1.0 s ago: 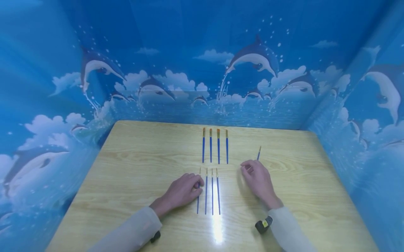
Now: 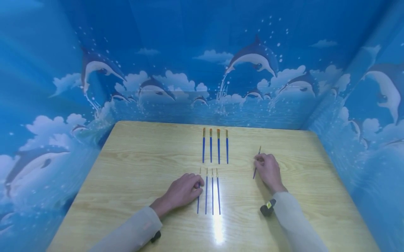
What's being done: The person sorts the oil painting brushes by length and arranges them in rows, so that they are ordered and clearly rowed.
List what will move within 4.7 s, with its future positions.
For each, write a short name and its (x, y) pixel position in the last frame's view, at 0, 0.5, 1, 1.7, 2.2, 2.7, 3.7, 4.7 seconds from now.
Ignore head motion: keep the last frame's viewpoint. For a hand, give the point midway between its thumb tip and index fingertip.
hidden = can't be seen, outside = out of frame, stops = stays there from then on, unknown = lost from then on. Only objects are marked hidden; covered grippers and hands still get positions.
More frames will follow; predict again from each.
thin blue paintbrush: (257, 162) (257, 161) (258, 164) (260, 165) (260, 166) (256, 171) (234, 189) (225, 191)
right hand: (255, 159) (257, 160) (258, 163) (259, 165) (259, 166) (255, 169) (230, 183) (221, 187)

